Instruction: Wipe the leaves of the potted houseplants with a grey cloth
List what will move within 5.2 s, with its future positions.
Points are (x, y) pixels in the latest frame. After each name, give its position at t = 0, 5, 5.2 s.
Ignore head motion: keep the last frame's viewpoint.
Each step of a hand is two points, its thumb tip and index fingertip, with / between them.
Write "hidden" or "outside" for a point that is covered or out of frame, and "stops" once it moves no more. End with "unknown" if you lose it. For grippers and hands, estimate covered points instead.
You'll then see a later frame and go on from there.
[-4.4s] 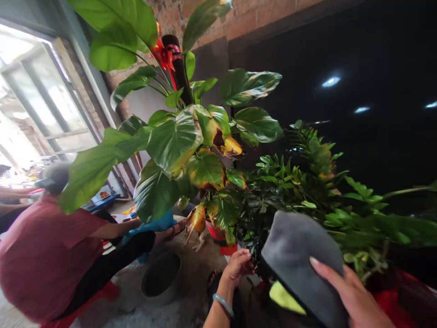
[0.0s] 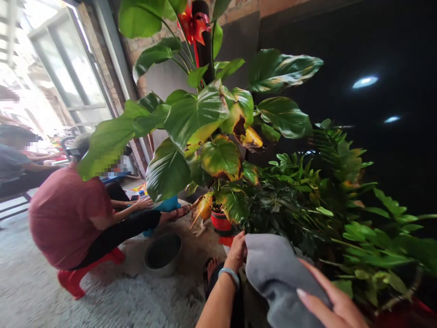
right hand: (304, 289)/(292, 265) (368, 279)/(358, 280) (431, 292)/(396, 280)

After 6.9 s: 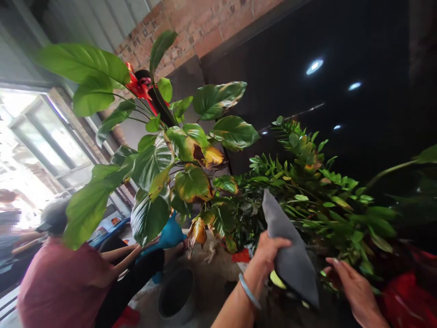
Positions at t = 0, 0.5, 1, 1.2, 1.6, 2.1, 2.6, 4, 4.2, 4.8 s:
grey cloth: (290, 251) (286, 223) (277, 217) (298, 270) (279, 214) (287, 229) (285, 254) (288, 264) (290, 295) (293, 291)
left hand: (295, 246)/(289, 238) (291, 226)/(285, 217) (278, 212)/(276, 205) (299, 260)/(297, 254) (280, 210)/(277, 203) (286, 223)/(284, 210) (290, 254)/(287, 242) (292, 265)/(287, 260) (296, 301)/(293, 294) (298, 304)/(295, 289)

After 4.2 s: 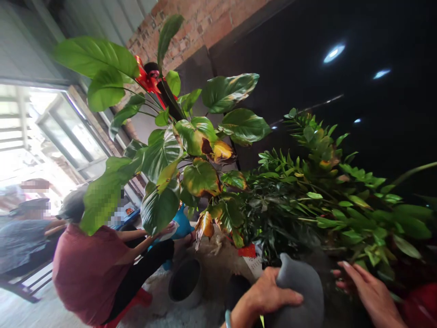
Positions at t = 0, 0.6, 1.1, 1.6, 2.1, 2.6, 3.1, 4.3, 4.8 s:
grey cloth: (299, 293) (302, 289) (295, 294) (265, 279) (258, 255) (246, 237) (249, 257) (238, 249) (248, 286)
left hand: (305, 300)/(301, 292) (308, 303)/(303, 288) (290, 316)/(288, 303) (265, 263)/(264, 266) (256, 242)/(253, 246) (245, 228)/(240, 228) (242, 240)/(238, 239) (232, 231)/(232, 231) (240, 266)/(237, 263)
right hand: (339, 262)/(337, 265) (344, 264)/(341, 265) (343, 264)/(340, 267) (337, 263)/(335, 264) (337, 261)/(336, 263) (337, 263)/(336, 264) (339, 262)/(338, 265) (336, 266)/(339, 265) (333, 258)/(332, 258)

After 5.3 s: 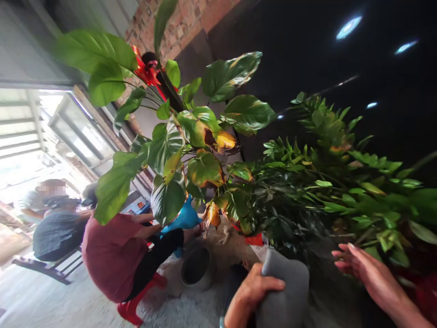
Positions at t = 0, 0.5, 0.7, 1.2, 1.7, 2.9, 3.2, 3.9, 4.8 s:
grey cloth: (285, 290) (302, 276) (298, 245) (304, 263) (309, 276) (300, 279) (294, 250) (306, 267) (292, 287)
left hand: (280, 280)/(278, 274) (304, 266)/(302, 266) (298, 231)/(298, 228) (306, 259)/(304, 256) (303, 286)/(300, 287) (298, 273)/(299, 273) (297, 255)/(297, 253) (306, 265)/(310, 264) (291, 302)/(291, 304)
right hand: (343, 247)/(341, 247) (344, 244)/(339, 246) (343, 245)/(340, 247) (344, 245)/(341, 247) (345, 243)/(340, 246) (342, 250)/(342, 249) (338, 247)/(338, 247) (338, 242)/(344, 244) (329, 236)/(340, 240)

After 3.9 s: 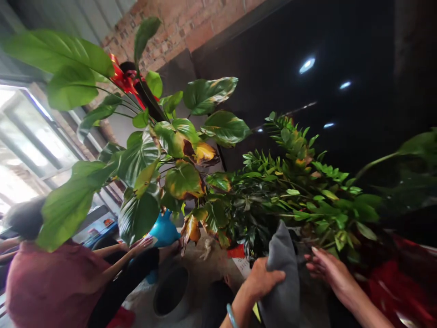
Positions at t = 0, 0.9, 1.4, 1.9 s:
grey cloth: (282, 275) (271, 299) (267, 297) (263, 296)
left hand: (282, 273)/(285, 272) (269, 316)/(270, 319) unknown
right hand: (307, 247)/(312, 248) (300, 242)/(310, 245) (295, 228)/(303, 230) (299, 214)/(298, 214)

